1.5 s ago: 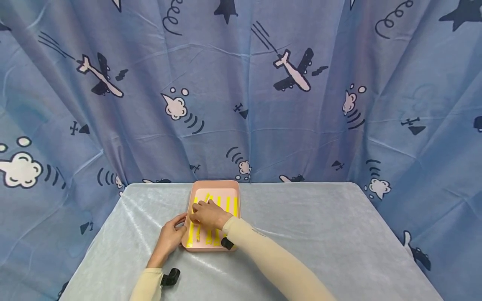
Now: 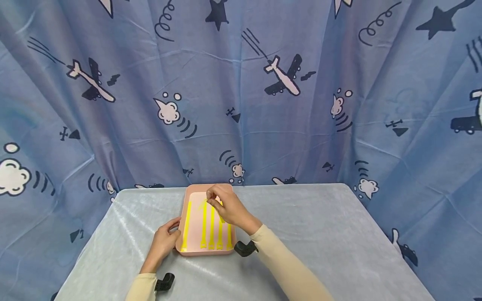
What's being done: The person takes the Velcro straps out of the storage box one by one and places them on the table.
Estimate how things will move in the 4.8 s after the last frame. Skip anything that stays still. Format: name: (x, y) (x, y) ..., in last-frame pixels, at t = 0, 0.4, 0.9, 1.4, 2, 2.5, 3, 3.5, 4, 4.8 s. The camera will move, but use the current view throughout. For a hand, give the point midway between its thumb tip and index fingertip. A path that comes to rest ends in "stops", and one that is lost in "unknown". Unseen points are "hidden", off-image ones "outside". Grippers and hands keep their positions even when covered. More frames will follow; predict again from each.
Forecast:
yellow Velcro strap: (220, 214) (221, 219) (229, 207) (243, 216) (247, 217) (245, 215) (243, 216) (244, 218) (247, 220) (247, 220)
right hand: (217, 200) (226, 197) (239, 196) (251, 199) (256, 202) (254, 202) (253, 205) (255, 204) (256, 202) (247, 199)

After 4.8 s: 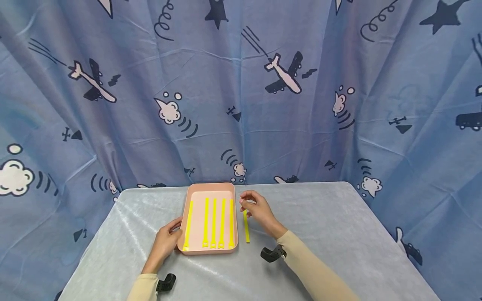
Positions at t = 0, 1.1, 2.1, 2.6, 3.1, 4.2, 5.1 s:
right hand: (248, 198) (227, 202) (206, 220) (205, 226) (202, 227) stops

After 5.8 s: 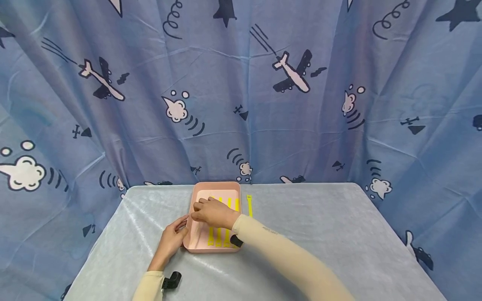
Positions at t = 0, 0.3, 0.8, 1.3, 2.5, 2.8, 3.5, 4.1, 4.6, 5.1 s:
yellow Velcro strap: (200, 224) (203, 221) (206, 218) (214, 213) (238, 208) (245, 206) (253, 215) (262, 216) stops
right hand: (205, 220) (211, 218) (217, 216) (224, 211) (247, 198) (253, 199) (261, 206) (271, 208) stops

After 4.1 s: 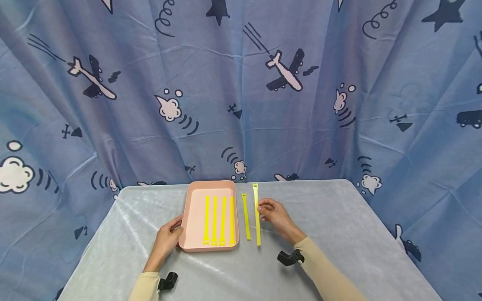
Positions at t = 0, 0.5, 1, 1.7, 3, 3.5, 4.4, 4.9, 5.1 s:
right hand: (265, 206) (268, 204) (267, 207) (268, 207) (263, 207) (253, 209) (229, 215) (219, 220) (215, 220)

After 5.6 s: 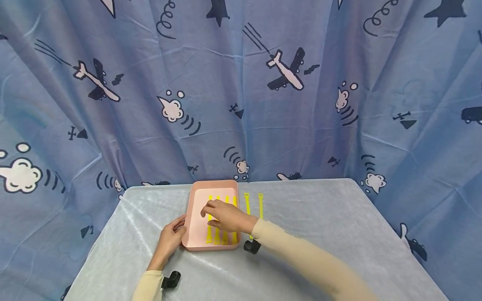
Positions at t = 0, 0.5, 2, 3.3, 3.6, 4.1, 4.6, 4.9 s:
yellow Velcro strap: (210, 220) (210, 220) (208, 221) (206, 208) (209, 201) (217, 207) (222, 203) (228, 205)
right hand: (214, 221) (209, 219) (212, 223) (213, 209) (215, 203) (223, 193) (230, 191) (236, 191)

